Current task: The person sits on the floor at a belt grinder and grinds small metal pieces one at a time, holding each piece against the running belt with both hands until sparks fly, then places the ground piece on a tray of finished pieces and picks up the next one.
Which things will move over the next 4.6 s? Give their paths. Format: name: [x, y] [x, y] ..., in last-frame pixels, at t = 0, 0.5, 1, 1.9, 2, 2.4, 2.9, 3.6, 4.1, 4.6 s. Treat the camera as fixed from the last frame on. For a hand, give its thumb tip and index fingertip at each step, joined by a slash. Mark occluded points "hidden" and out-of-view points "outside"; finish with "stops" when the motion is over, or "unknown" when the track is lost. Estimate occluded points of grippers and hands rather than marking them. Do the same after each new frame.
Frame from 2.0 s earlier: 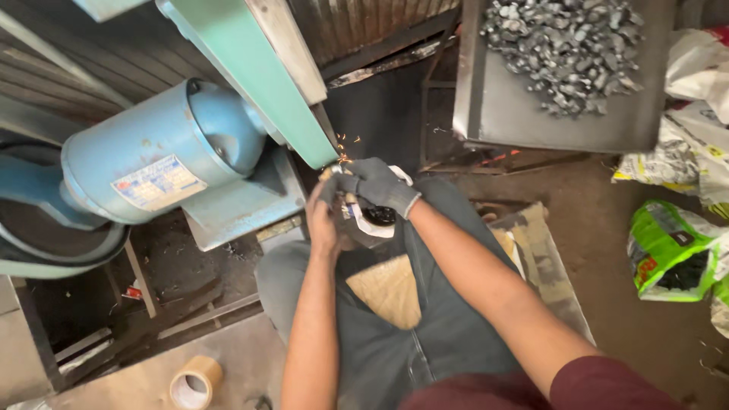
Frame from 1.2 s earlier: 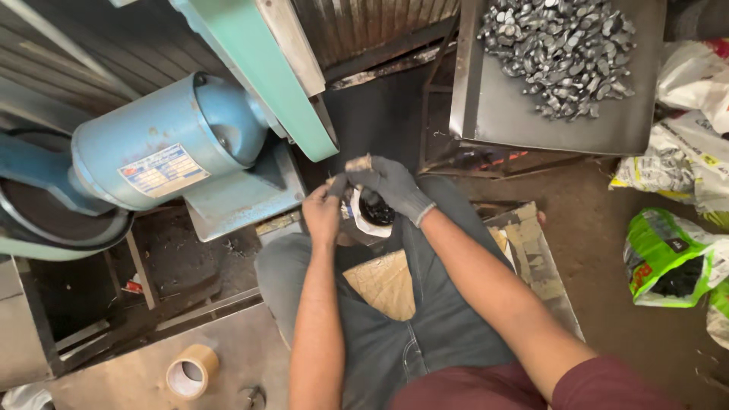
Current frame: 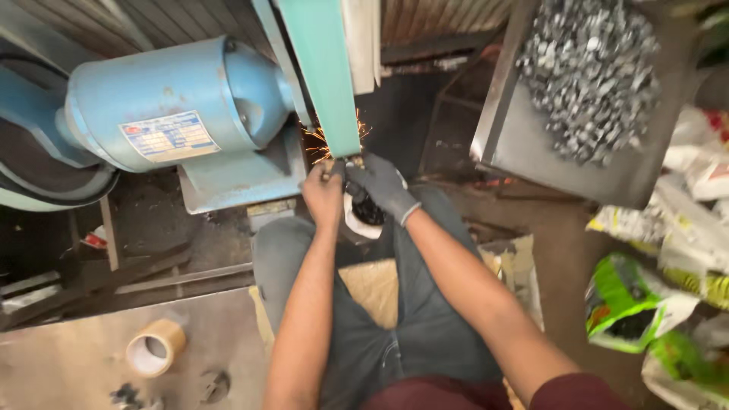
small metal piece: [344, 164] [357, 172] [361, 152] hidden hidden hidden hidden hidden hidden hidden
small metal piece: hidden hidden hidden hidden [510, 145] [381, 194] [347, 158] [365, 178] [360, 151] [356, 178]
left hand: [336, 172]/[334, 163] [338, 180]/[341, 168] [334, 175]/[350, 160] [380, 214]/[384, 191] [375, 210]/[379, 191] [363, 201]/[357, 179] [334, 182]/[341, 169] [349, 186]/[349, 187] [340, 169]/[352, 153] [342, 182]/[341, 173]
right hand: [351, 167]/[353, 169] [359, 178]/[360, 160] [366, 136]/[363, 134] [536, 130]/[544, 114] [503, 150]/[516, 134] [376, 214]/[379, 193] [350, 172]/[352, 178] [371, 181]/[365, 166] [372, 149]/[366, 142] [360, 188]/[359, 185]

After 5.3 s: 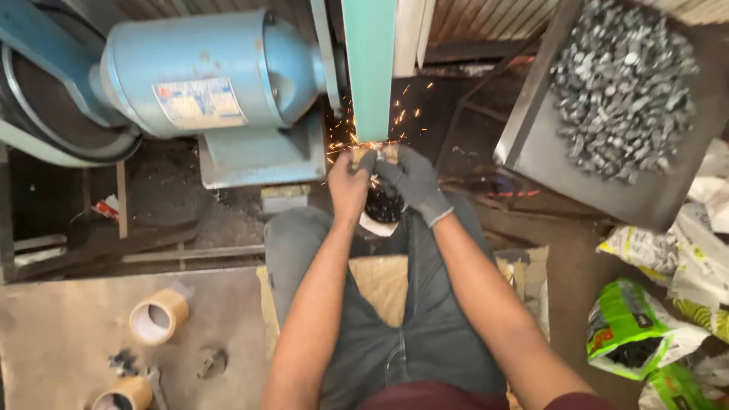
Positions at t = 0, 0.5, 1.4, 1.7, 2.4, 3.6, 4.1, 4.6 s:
small metal piece: [374, 153] [381, 170] [367, 181] hidden hidden hidden hidden hidden
small metal piece: hidden hidden hidden hidden [386, 189] [367, 158] [385, 174] [382, 145]
left hand: [361, 166]/[359, 155] [362, 174]/[364, 171] [358, 183]/[361, 177] [400, 209]/[399, 195] [398, 171]/[407, 166] [354, 173]/[363, 158] [365, 179]/[368, 182] [352, 162]/[369, 150]
right hand: [380, 164]/[380, 158] [384, 181]/[389, 159] [452, 140]/[457, 129] [563, 116]/[569, 108] [404, 197]/[404, 181] [368, 157]/[369, 163] [386, 180]/[383, 162] [393, 139]/[387, 134]

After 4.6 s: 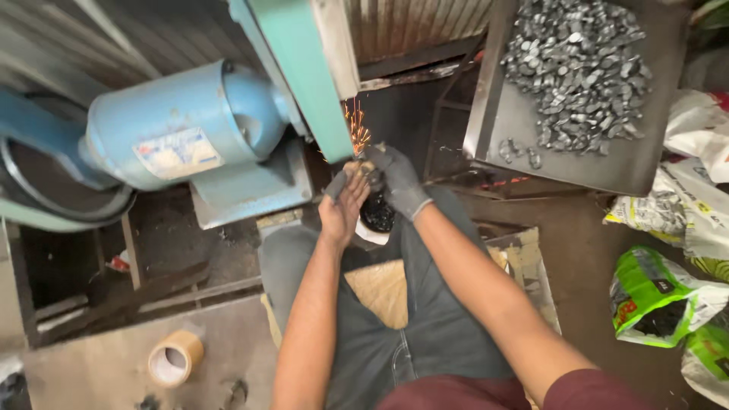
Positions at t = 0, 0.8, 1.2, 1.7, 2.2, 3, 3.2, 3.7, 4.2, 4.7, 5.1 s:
small metal piece: [361, 158] [347, 172] [356, 176] [360, 160] [351, 200] hidden hidden hidden hidden hidden hidden
small metal piece: [516, 148] [516, 148] [516, 148] [516, 148] [466, 169] [381, 205] [354, 191] [350, 169] [366, 186] [358, 160] [358, 188]
left hand: [336, 180]/[352, 166] [341, 183]/[339, 172] [340, 185]/[341, 178] [340, 182]/[356, 167] [359, 206]/[357, 192] [356, 208]/[344, 179] [337, 203]/[329, 179] [340, 186]/[349, 171] [351, 191]/[352, 191] [344, 181]/[356, 165] [348, 194]/[346, 182]
right hand: [370, 151]/[364, 147] [354, 174]/[355, 172] [358, 184]/[358, 166] [363, 145]/[360, 145] [496, 146]/[495, 132] [374, 211]/[371, 202] [360, 214]/[364, 206] [351, 170]/[352, 176] [368, 187]/[363, 174] [369, 154]/[364, 151] [362, 201]/[360, 198]

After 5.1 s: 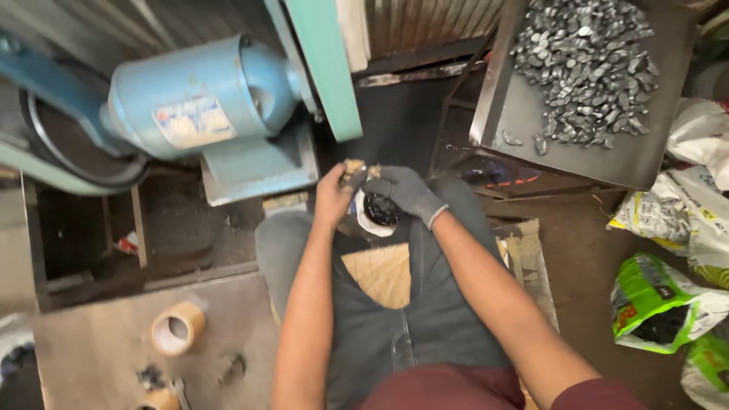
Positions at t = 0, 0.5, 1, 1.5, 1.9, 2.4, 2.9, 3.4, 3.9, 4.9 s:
small metal piece: [364, 172] [355, 150] [367, 164] [367, 145] [365, 177] hidden hidden hidden hidden hidden
small metal piece: [511, 139] [511, 139] [511, 139] [511, 139] [511, 139] [474, 121] [385, 184] [355, 154] [373, 171] [368, 174]
left hand: [355, 180]/[353, 167] [348, 166]/[347, 159] [353, 178]/[358, 172] [349, 171]/[363, 160] [351, 179]/[359, 173] [385, 186]/[390, 165] [375, 192]/[369, 167] [345, 180]/[348, 164] [357, 183]/[357, 177] [358, 177]/[352, 169]
right hand: [368, 186]/[366, 184] [361, 162]/[363, 167] [373, 166]/[377, 153] [374, 135]/[371, 136] [415, 144]/[414, 137] [464, 136]/[479, 117] [380, 200]/[378, 167] [357, 161]/[357, 170] [369, 179]/[370, 163] [368, 184]/[368, 181]

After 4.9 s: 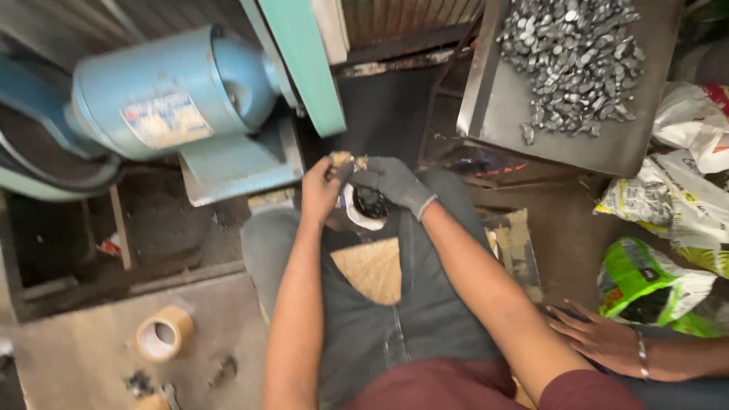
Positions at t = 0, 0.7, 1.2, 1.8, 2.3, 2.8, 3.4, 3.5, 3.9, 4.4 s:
small metal piece: [354, 166] [350, 148] [353, 140] [351, 177] hidden hidden hidden hidden hidden hidden
small metal piece: [527, 134] [527, 134] [527, 134] [457, 151] [393, 167] [345, 162] [340, 148] [347, 161] [348, 143] [349, 158]
left hand: [344, 170]/[338, 162] [335, 166]/[335, 151] [333, 155]/[350, 147] [351, 187]/[353, 174] [371, 187]/[362, 162] [326, 170]/[322, 154] [336, 172]/[334, 158] [340, 176]/[338, 165] [339, 162]/[344, 153] [343, 168]/[339, 157]
right hand: [354, 177]/[354, 174] [352, 155]/[353, 140] [359, 127]/[356, 126] [493, 133]/[501, 124] [393, 157]/[386, 143] [346, 180]/[349, 182] [343, 168]/[349, 159] [351, 170]/[356, 151] [360, 145]/[356, 145] [359, 161]/[356, 146]

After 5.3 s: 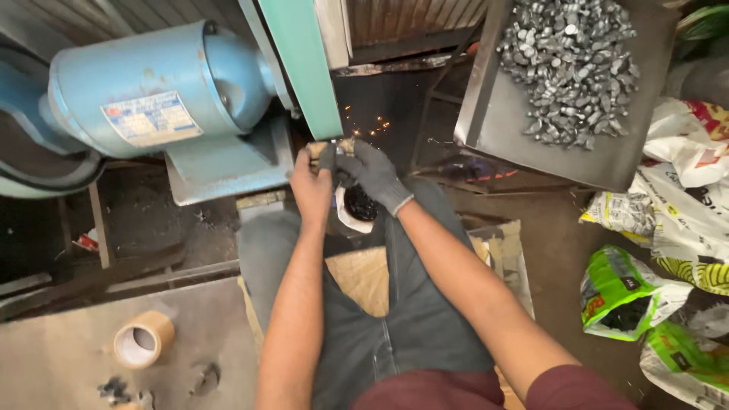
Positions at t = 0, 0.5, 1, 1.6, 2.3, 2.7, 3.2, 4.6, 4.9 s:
small metal piece: [335, 147] [346, 143] [331, 176] hidden hidden hidden hidden hidden hidden
small metal piece: hidden hidden hidden [499, 143] [370, 178] [367, 178] [345, 175] [351, 168] [346, 144]
left hand: [324, 165]/[320, 153] [328, 160]/[338, 151] [327, 171]/[332, 169] [381, 211]/[379, 191] [377, 183]/[375, 157] [358, 178]/[348, 153] [344, 187]/[332, 156] [331, 175]/[332, 173] [328, 164]/[342, 152]
right hand: [341, 160]/[338, 153] [354, 139]/[351, 139] [387, 141]/[387, 129] [488, 145]/[511, 137] [378, 186]/[379, 154] [376, 194]/[377, 181] [351, 203]/[348, 196] [354, 167]/[351, 157] [354, 132]/[349, 134]

